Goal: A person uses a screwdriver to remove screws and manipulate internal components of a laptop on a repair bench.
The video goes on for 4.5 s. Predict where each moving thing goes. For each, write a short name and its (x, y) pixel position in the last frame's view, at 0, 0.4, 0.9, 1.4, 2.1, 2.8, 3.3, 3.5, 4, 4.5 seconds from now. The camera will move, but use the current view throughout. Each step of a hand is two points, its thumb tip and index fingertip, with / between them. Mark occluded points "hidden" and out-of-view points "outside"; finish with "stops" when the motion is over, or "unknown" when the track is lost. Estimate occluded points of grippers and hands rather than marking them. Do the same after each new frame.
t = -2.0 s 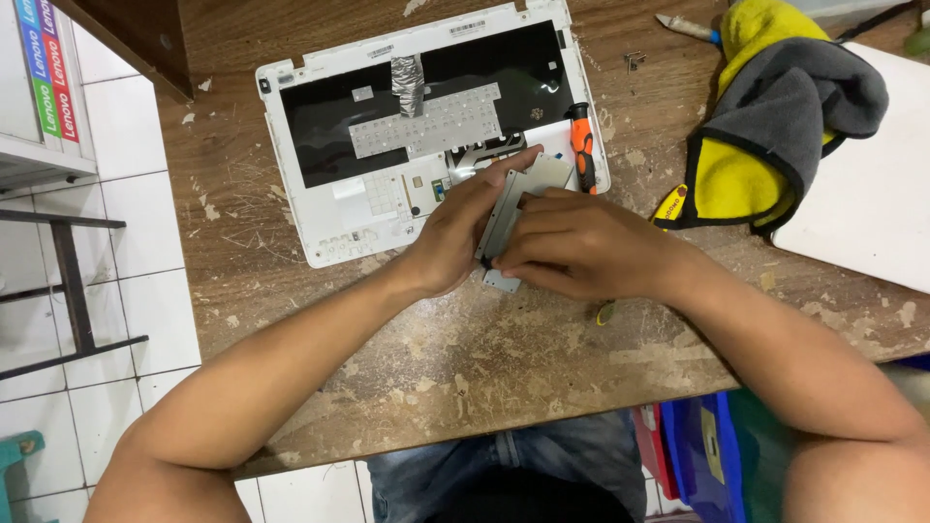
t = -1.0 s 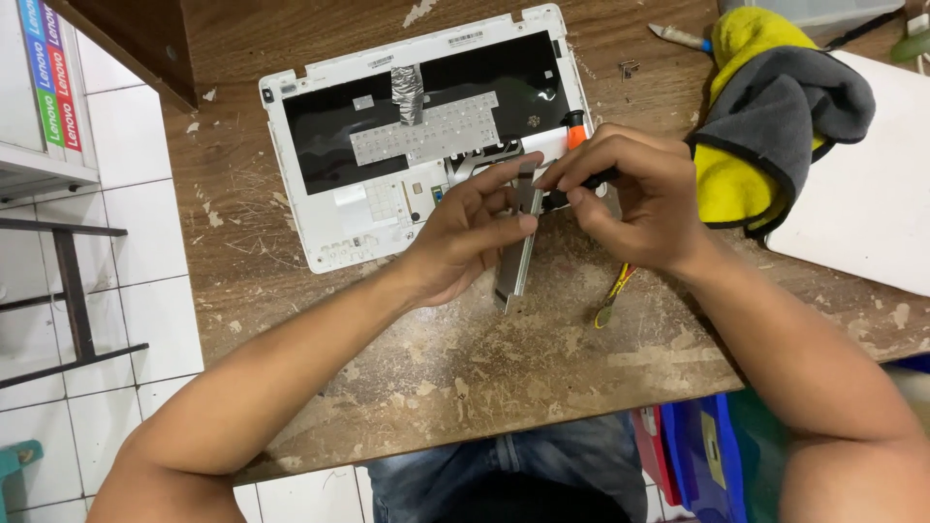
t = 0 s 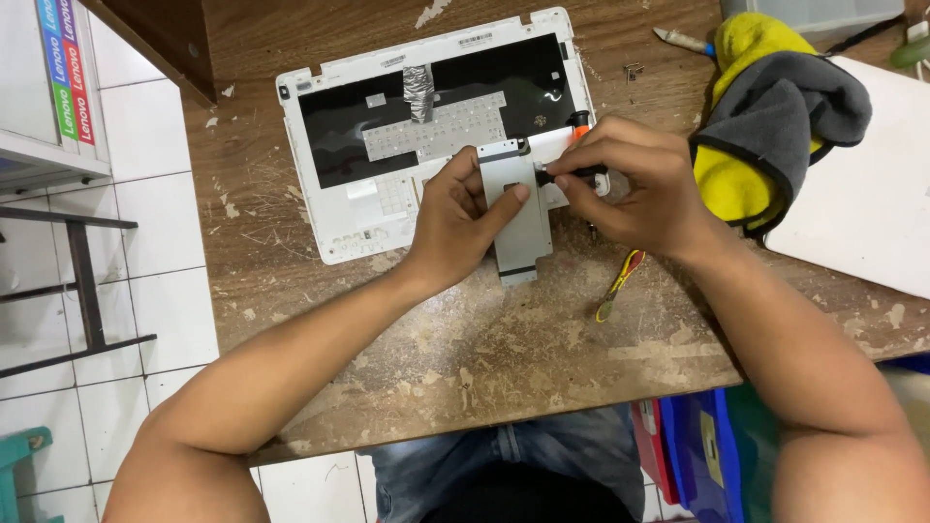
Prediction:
silver metal bracket plate: (514, 212) (513, 212) (512, 214) (507, 207) (507, 205) (526, 231) (516, 216) (527, 231) (520, 240) (518, 261)
small black brush: (573, 173) (570, 184) (570, 179) (575, 213) (582, 213) (601, 151) (575, 208) (589, 179) (596, 175) (582, 193)
left hand: (525, 186)/(516, 172) (521, 188)/(511, 177) (523, 190)/(512, 177) (507, 186)/(497, 176) (509, 185)/(500, 170) (546, 214)/(539, 194) (529, 185)/(522, 171) (545, 212)/(540, 192) (547, 221)/(547, 215) (551, 244)/(564, 233)
right hand: (553, 171)/(553, 172) (551, 181)/(548, 183) (552, 178)/(544, 181) (552, 217)/(543, 221) (559, 220)/(555, 221) (575, 143)/(576, 139) (555, 205)/(556, 205) (565, 185)/(568, 181) (570, 170)/(577, 176) (561, 193)/(559, 198)

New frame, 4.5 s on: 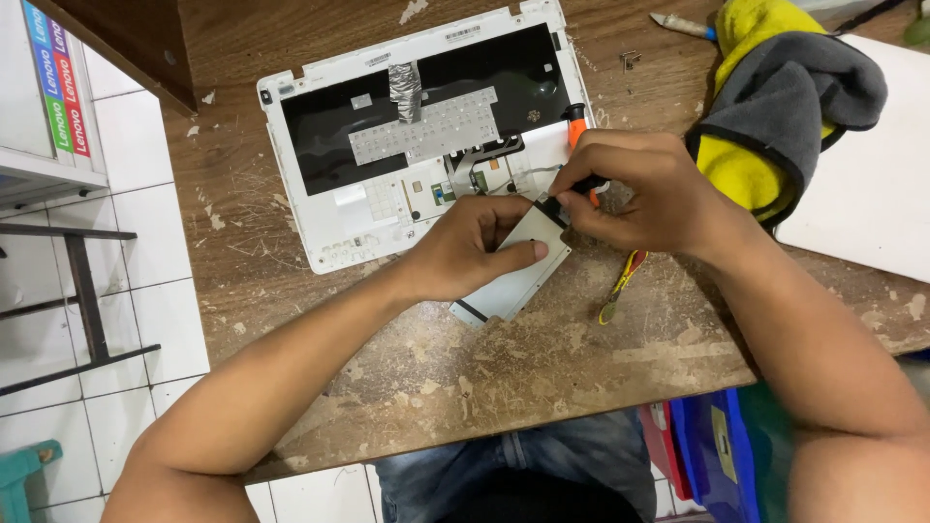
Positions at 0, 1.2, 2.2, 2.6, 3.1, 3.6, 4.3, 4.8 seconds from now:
silver metal bracket plate: (514, 264) (512, 263) (512, 265) (511, 260) (513, 251) (523, 254) (523, 251) (521, 206)
small black brush: (578, 190) (594, 201) (578, 182) (592, 211) (590, 200) (569, 224) (575, 207) (592, 174)
left hand: (548, 245)/(561, 233) (548, 246)/(561, 232) (541, 255)/(554, 243) (542, 243)/(557, 226) (547, 228)/(557, 215) (538, 233)/(551, 211) (535, 236)/(552, 209) (509, 184)/(522, 153)
right hand: (557, 192)/(554, 197) (574, 203)/(573, 211) (553, 182)/(552, 184) (568, 214)/(565, 220) (566, 208)/(568, 209) (541, 223)/(546, 221) (546, 200)/(555, 200) (559, 181)/(561, 183)

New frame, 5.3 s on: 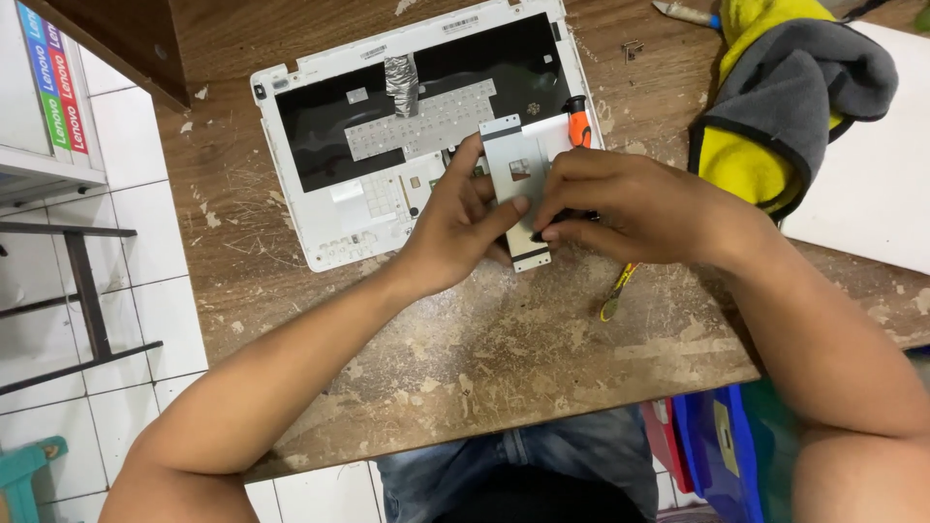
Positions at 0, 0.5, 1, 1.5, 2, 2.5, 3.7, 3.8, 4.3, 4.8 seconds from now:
silver metal bracket plate: (519, 193) (521, 184) (517, 186) (515, 181) (518, 161) (486, 210) (446, 187) stops
small black brush: (567, 219) hidden hidden hidden (540, 227) (563, 215) (559, 179) (559, 178) (556, 181) (562, 201)
left hand: (515, 204)/(506, 138) (504, 192)/(503, 137) (501, 188)/(498, 135) (503, 189)/(503, 134) (521, 199)/(522, 139) (513, 195)/(526, 194) (509, 199)/(478, 158) (515, 200)/(480, 157) (534, 198)/(493, 170) (514, 188)/(490, 174)
right hand: (542, 231)/(536, 230) (532, 240)/(535, 234) (540, 239)/(546, 235) (518, 242)/(516, 239) (523, 234)/(520, 229) (536, 218)/(540, 217) (539, 204)/(543, 175) (536, 201)/(544, 177) (536, 186)/(546, 172) (536, 210)/(553, 202)

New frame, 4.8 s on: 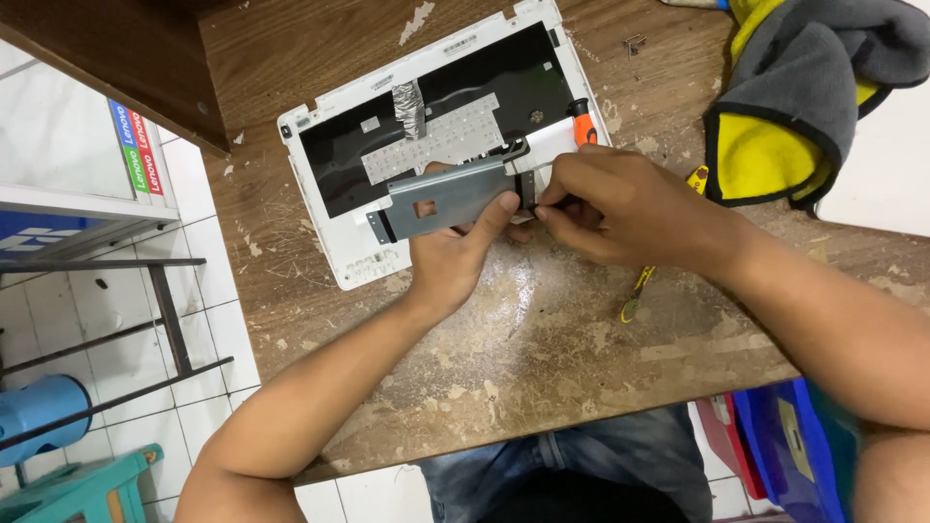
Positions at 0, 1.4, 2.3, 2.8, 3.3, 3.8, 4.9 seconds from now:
silver metal bracket plate: (449, 200) (458, 200) (465, 202) (463, 199) (409, 177) (449, 200) (477, 219)
small black brush: (565, 206) (634, 177) (633, 155) hidden hidden hidden hidden
orange and black screwdriver: (586, 134) (582, 159) (559, 164) stops
left hand: (514, 198)/(492, 186) (520, 208)/(524, 198) (527, 217)/(517, 187) (526, 209)/(506, 174) (478, 181)/(449, 145) (506, 198)/(488, 184) (492, 214)/(493, 184)
right hand: (541, 216)/(556, 208) (628, 188)/(636, 171) (622, 164)/(632, 128) (552, 213)/(536, 193) (547, 192)/(534, 160) (541, 202)/(530, 170) (538, 220)/(528, 179)

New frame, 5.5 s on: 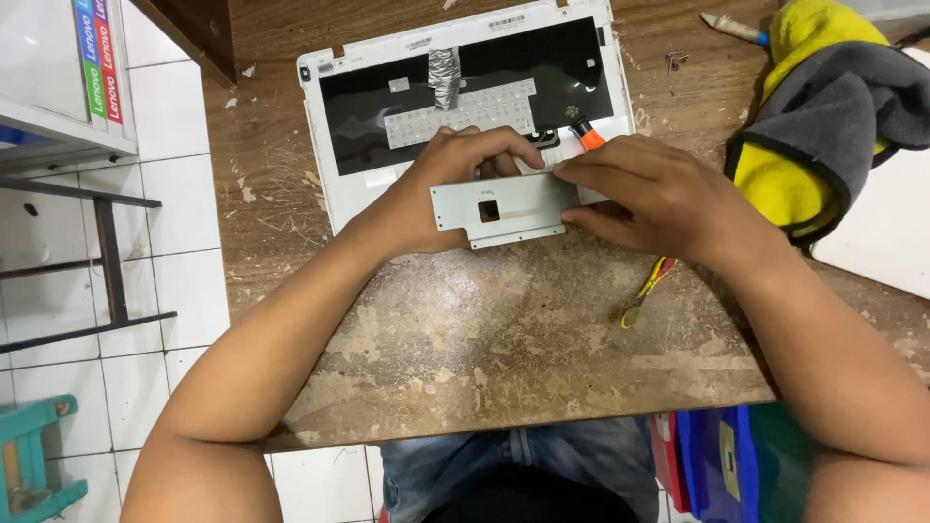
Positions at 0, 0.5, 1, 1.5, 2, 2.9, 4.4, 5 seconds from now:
silver metal bracket plate: (509, 208) (519, 198) (596, 106) (582, 178) (537, 260) (563, 272) (564, 204) (565, 202)
white laptop keyboard case: (469, 126) (469, 126) (469, 126) (469, 126) (467, 150) stops
left hand: (526, 225)/(541, 175) (498, 212)/(530, 169) (490, 229)/(537, 195) (494, 176)/(505, 151) (488, 159)/(479, 157) (494, 199)/(514, 215) (495, 204)/(525, 192) (499, 193)/(520, 185)
right hand: (565, 215)/(559, 176) (573, 208)/(573, 164) (630, 149)/(643, 111) (637, 201)/(627, 162) (598, 267)/(572, 232) (624, 280)/(599, 240) (623, 219)/(618, 168) (625, 218)/(620, 165)

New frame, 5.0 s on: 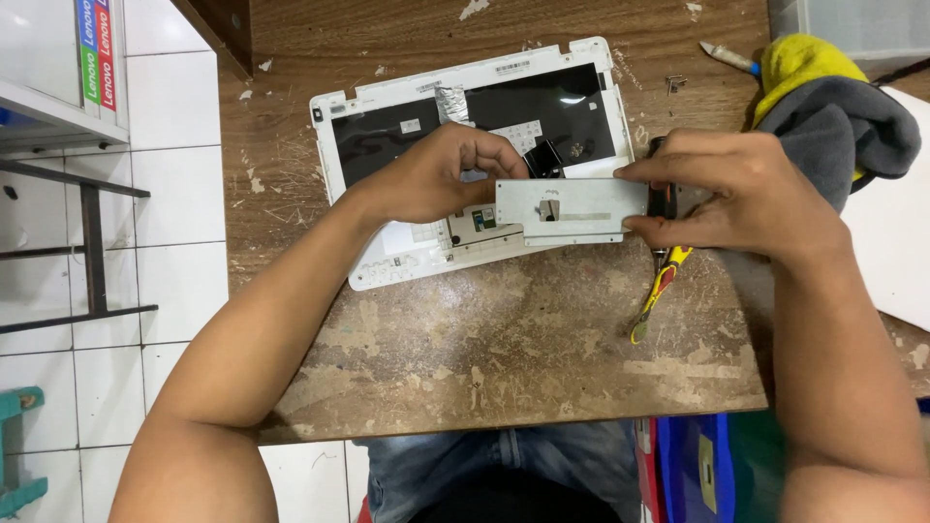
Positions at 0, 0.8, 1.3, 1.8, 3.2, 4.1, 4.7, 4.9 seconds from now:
silver metal bracket plate: (570, 209) (549, 219) (539, 228) (514, 225) (501, 215) stops
left hand: (506, 198)/(527, 191) (515, 176)/(545, 179) (533, 222)/(538, 216) (533, 189)/(536, 188) (526, 184)/(533, 182) (528, 184)/(532, 185) stops
right hand: (626, 227)/(624, 177) (604, 231)/(591, 193) (591, 245)/(580, 202) (566, 232)/(549, 194) (552, 223)/(542, 188) (550, 224)/(544, 197) (549, 219)/(541, 199) (548, 221)/(540, 203)

